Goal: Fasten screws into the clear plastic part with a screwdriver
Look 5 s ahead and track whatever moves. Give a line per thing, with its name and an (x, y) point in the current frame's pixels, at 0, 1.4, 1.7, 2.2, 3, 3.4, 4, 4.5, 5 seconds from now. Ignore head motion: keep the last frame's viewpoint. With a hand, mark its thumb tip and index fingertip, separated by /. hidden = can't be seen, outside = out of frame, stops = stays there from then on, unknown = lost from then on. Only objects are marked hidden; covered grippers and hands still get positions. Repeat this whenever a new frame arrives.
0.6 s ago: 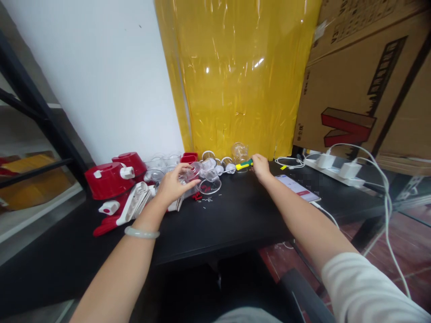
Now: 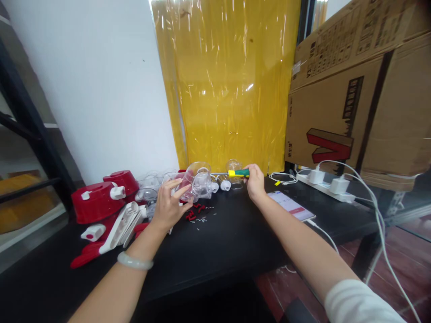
green and yellow screwdriver: (234, 173) (233, 178) (234, 179) (233, 186) (233, 182) (235, 175) (236, 172) stops
clear plastic housing: (192, 185) (199, 196) (200, 197) (202, 202) (201, 198) (198, 193) (195, 187) stops
left hand: (190, 196)/(189, 186) (198, 207)/(197, 185) (200, 207)/(196, 183) (203, 213)/(201, 187) (202, 209)/(197, 185) (201, 204)/(201, 191) (197, 200)/(201, 194) stops
right hand: (249, 164)/(246, 171) (246, 171)/(245, 173) (246, 168)/(245, 173) (241, 170)/(239, 178) (243, 171)/(242, 176) (248, 163)/(245, 171) (253, 160)/(247, 169) (253, 162)/(250, 167) (247, 164)/(247, 166)

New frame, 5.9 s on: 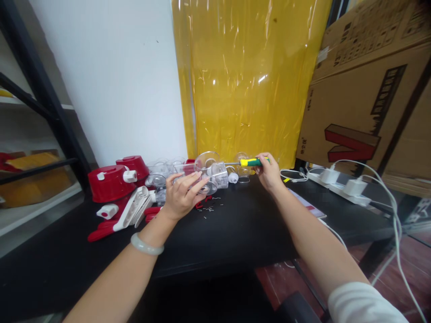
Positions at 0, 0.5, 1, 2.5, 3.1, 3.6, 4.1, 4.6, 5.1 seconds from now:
green and yellow screwdriver: (246, 162) (246, 163) (251, 160) (258, 160) (243, 173) (240, 181) (239, 185) stops
clear plastic housing: (205, 176) (206, 176) (204, 174) (198, 172) (212, 188) (211, 194) stops
left hand: (205, 187)/(208, 180) (205, 188)/(209, 180) (205, 188)/(205, 181) (197, 185)/(200, 191) (211, 199)/(208, 176) (213, 199)/(208, 181) stops
right hand: (259, 156)/(259, 159) (258, 155)/(259, 159) (266, 152)/(267, 156) (283, 149)/(275, 154) (250, 164)/(252, 167) (243, 171)/(248, 174) (242, 172)/(246, 179) stops

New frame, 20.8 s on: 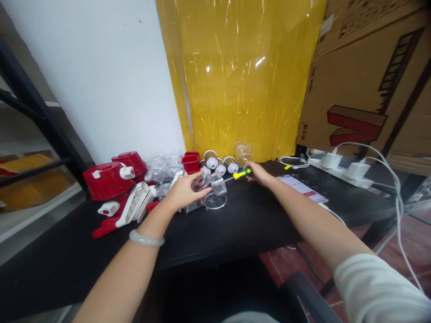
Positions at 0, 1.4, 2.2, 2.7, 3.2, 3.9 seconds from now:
right hand: (244, 162)/(245, 168) (242, 165)/(246, 168) (244, 164)/(245, 168) (243, 167)/(245, 167) (243, 169)/(245, 167) (244, 172)/(245, 169)

